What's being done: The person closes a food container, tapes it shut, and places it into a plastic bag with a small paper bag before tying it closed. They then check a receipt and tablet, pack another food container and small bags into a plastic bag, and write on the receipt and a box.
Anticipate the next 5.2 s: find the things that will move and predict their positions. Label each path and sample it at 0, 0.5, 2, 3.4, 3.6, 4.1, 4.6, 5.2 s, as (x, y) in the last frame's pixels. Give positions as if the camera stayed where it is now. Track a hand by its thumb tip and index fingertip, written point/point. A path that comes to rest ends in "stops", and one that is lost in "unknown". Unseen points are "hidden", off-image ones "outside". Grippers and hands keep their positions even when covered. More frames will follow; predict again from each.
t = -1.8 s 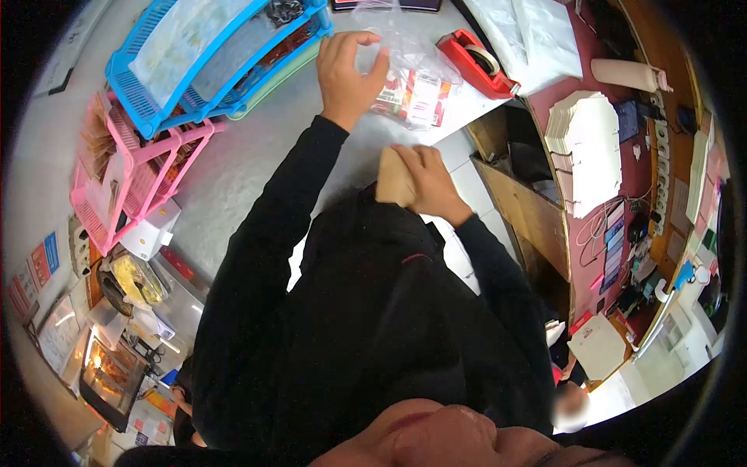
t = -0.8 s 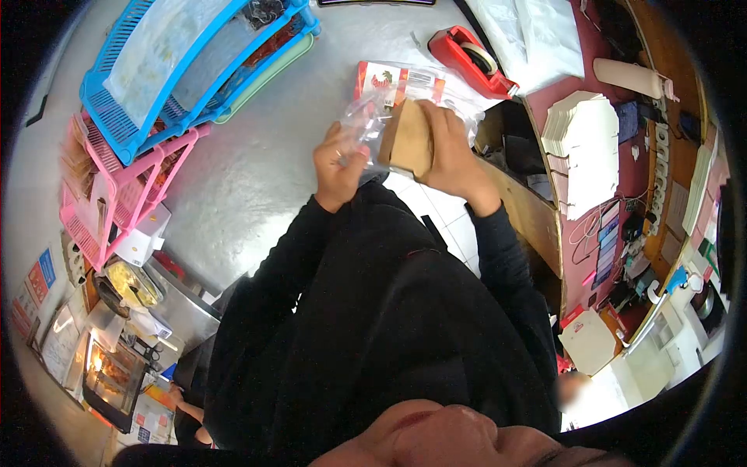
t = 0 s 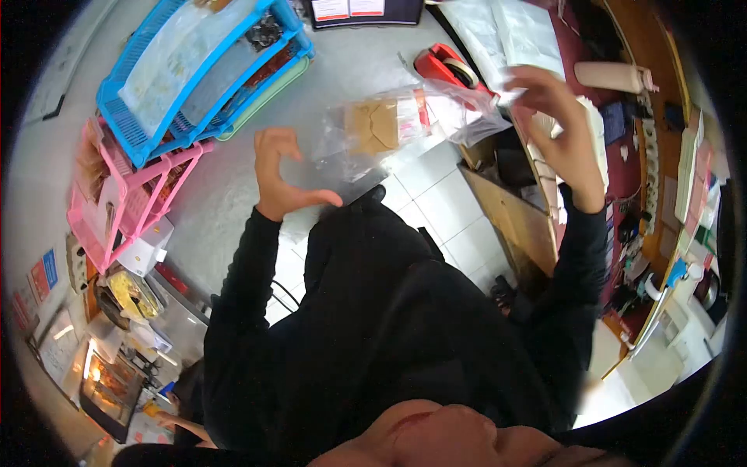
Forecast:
brown paper food box: (372, 126) (348, 115) (557, 447) (361, 95) (368, 97) (374, 102) (370, 96) (364, 98)
red and white food box: (411, 113) (406, 104) (505, 424) (400, 80) (401, 79) (403, 81) (407, 81) (401, 79)
clear plastic bag: (403, 123) (383, 126) (553, 431) (381, 98) (383, 96) (388, 93) (392, 89) (386, 101)
left hand: (332, 195)/(305, 137) (404, 131)/(392, 101) (496, 432)/(522, 443) (375, 109)/(373, 100) (373, 112)/(370, 103) (380, 108)/(377, 101) (382, 107)/(379, 99) (379, 119)/(378, 106)
right hand: (511, 120)/(512, 69) (397, 148)/(405, 110) (615, 440)/(664, 386) outside outside outside outside outside

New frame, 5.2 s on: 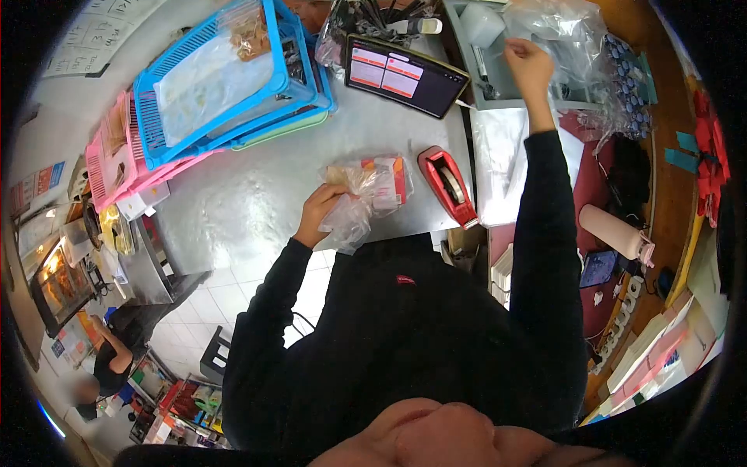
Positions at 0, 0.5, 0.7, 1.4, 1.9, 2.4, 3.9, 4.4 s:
brown paper food box: (347, 183) (341, 177) (342, 176) (340, 188) (344, 195) (345, 197) (350, 188) (307, 190)
red and white food box: (384, 181) (381, 174) (380, 174) (379, 173) (380, 173) (381, 174) (381, 170) (342, 173)
clear plastic bag: (360, 198) (361, 195) (362, 192) (347, 176) (345, 182) (344, 184) (354, 191) (316, 188)
thin white zip tie: (507, 51) (454, 97) (430, 119) (352, 198) (356, 196) (356, 197) (370, 208) hidden
left hand: (347, 211)/(351, 200) (341, 197)/(344, 194) (344, 198)/(345, 197) (348, 188)/(349, 180) (347, 195)/(346, 181) (347, 196)/(346, 182) (353, 200)/(349, 198) (301, 204)/(303, 202)
right hand: (509, 49)/(508, 42) (365, 195)/(367, 182) (365, 204)/(366, 182) (352, 209)/(351, 198) (359, 202)/(360, 206) (359, 198)/(361, 205) (391, 172)/(401, 160) (364, 146)/(369, 132)

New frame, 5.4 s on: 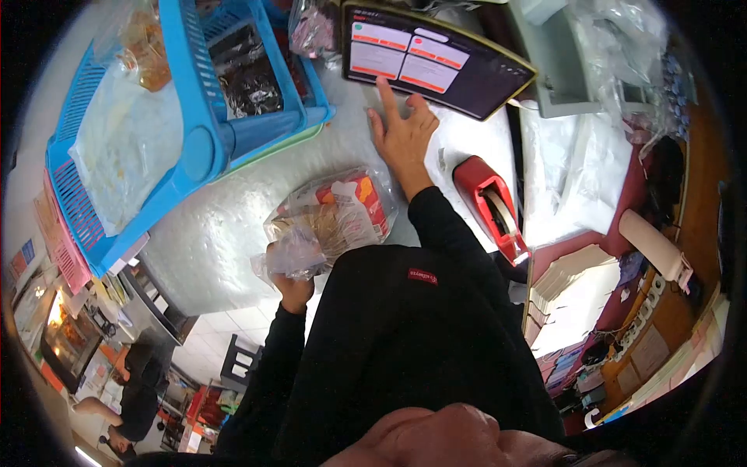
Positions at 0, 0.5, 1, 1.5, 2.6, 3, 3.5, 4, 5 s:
brown paper food box: (312, 233) (314, 230) (501, 388) (537, 449) outside outside (552, 453) (534, 408) (535, 406)
red and white food box: (356, 205) (357, 201) (523, 382) (531, 442) outside outside (550, 447) (530, 403) (531, 402)
clear plastic bag: (326, 225) (332, 228) (508, 403) (533, 459) outside outside (552, 459) (534, 416) (537, 413)
white printed receipt: hidden hidden hidden (590, 424) (590, 424) (590, 424) (590, 424) (590, 424) (574, 447)
left hand: (313, 253)/(295, 242) (311, 247)/(308, 241) (485, 425)/(493, 408) outside/(548, 459) outside outside outside/(556, 463) (531, 424)/(540, 417) (562, 463)/(570, 463)
right hand: (371, 114)/(381, 84) (429, 273)/(440, 264) (511, 405)/(520, 387) (523, 452)/(536, 438) outside/(547, 462) outside/(548, 459) (545, 448)/(554, 438) (532, 404)/(532, 402) (564, 459)/(575, 466)

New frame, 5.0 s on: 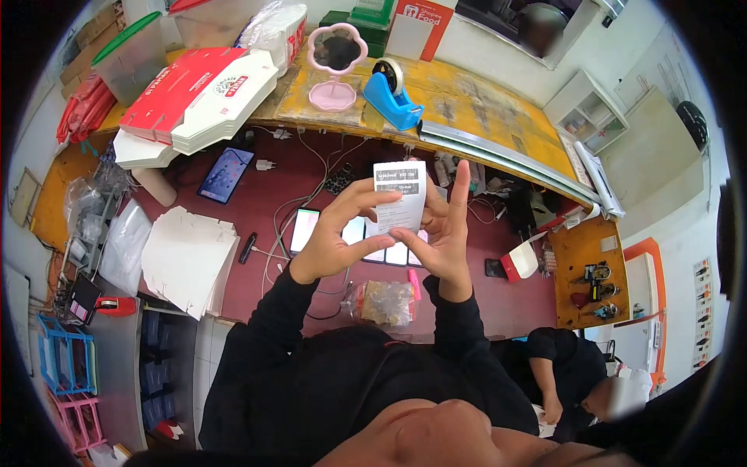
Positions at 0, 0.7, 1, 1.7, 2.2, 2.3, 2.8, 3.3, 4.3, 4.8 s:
red and white food box: (402, 302) (402, 302) (402, 302) (402, 302) (402, 302) (402, 302) (402, 302) (402, 302) (402, 302) (397, 286)
clear plastic bag: (383, 302) (383, 302) (383, 302) (383, 302) (383, 302) (383, 302) (383, 302) (383, 302) (383, 302) (374, 285)
white printed receipt: (398, 198) (393, 136) (389, 141) (420, 195) (453, 286) (423, 294) (405, 306) (401, 303) (397, 304) (347, 280)
piece of clear tape: hidden hidden (421, 123) (442, 207) hidden hidden hidden (413, 309) (413, 308) hidden
left hand: (393, 239)/(396, 202) (396, 125)/(395, 109) (393, 127)/(393, 110) (413, 173)/(429, 161) (447, 333)/(463, 315) (427, 340)/(442, 328) (406, 314)/(408, 293) (395, 321)/(404, 288) (391, 324)/(402, 288) (321, 272)/(314, 253)
right hand: (398, 230)/(463, 161) (403, 82)/(403, 88) (422, 118)/(430, 125) (456, 210)/(482, 174) (455, 301)/(488, 281) (421, 310)/(450, 290) (408, 304)/(434, 276) (418, 313)/(416, 313) (417, 310)/(426, 310) (373, 279)/(368, 275)

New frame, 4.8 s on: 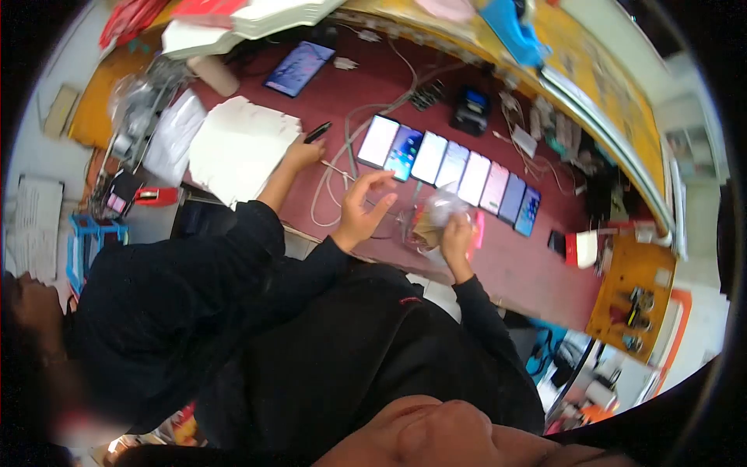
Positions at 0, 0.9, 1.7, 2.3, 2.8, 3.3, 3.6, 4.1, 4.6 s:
clear plastic bag: (444, 222) (304, 114) hidden hidden hidden hidden hidden hidden hidden
white printed receipt: (417, 208) (307, 117) hidden hidden hidden hidden hidden hidden hidden
left hand: (395, 197)/(392, 173) (298, 321)/(295, 318) (350, 361)/(354, 361) (298, 358)/(305, 361) (270, 407)/(277, 407) (192, 450)/(193, 450) (173, 450)/(170, 446) outside outside
right hand: (444, 215)/(440, 209) (284, 167)/(287, 145) (267, 313)/(265, 310) (190, 374)/(189, 371) (186, 420)/(185, 423) (161, 419)/(152, 418) (164, 434)/(161, 431) outside (199, 440)/(201, 437)

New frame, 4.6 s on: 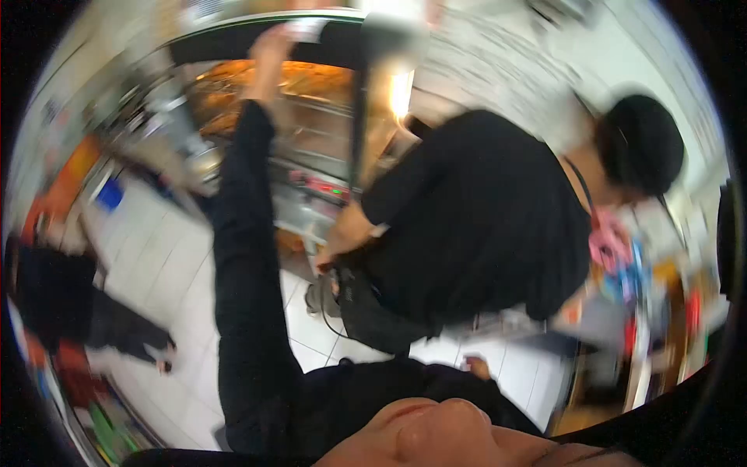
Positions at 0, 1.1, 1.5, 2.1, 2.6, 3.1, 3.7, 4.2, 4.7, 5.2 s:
receipt with pink highlights: (305, 29) (624, 363) (639, 346) (631, 274) (622, 273) (643, 282) (635, 283) (624, 292) (631, 285) (628, 295)
left hand: (283, 39)/(287, 30) (613, 385)/(632, 360) (629, 363)/(644, 341) (632, 294)/(640, 272) (630, 294)/(632, 271) (649, 303)/(653, 282) (641, 305)/(643, 285) (634, 309)/(633, 293) (640, 303)/(642, 285) (637, 313)/(637, 294)
right hand: (462, 362)/(459, 362) (509, 414)/(506, 414) (531, 398)/(528, 398) (542, 394)/(540, 393) (619, 332)/(616, 336) (633, 308)/(637, 306) (616, 292)/(623, 294) (620, 273)/(624, 270) (625, 283)/(627, 278) (591, 322)/(598, 311)

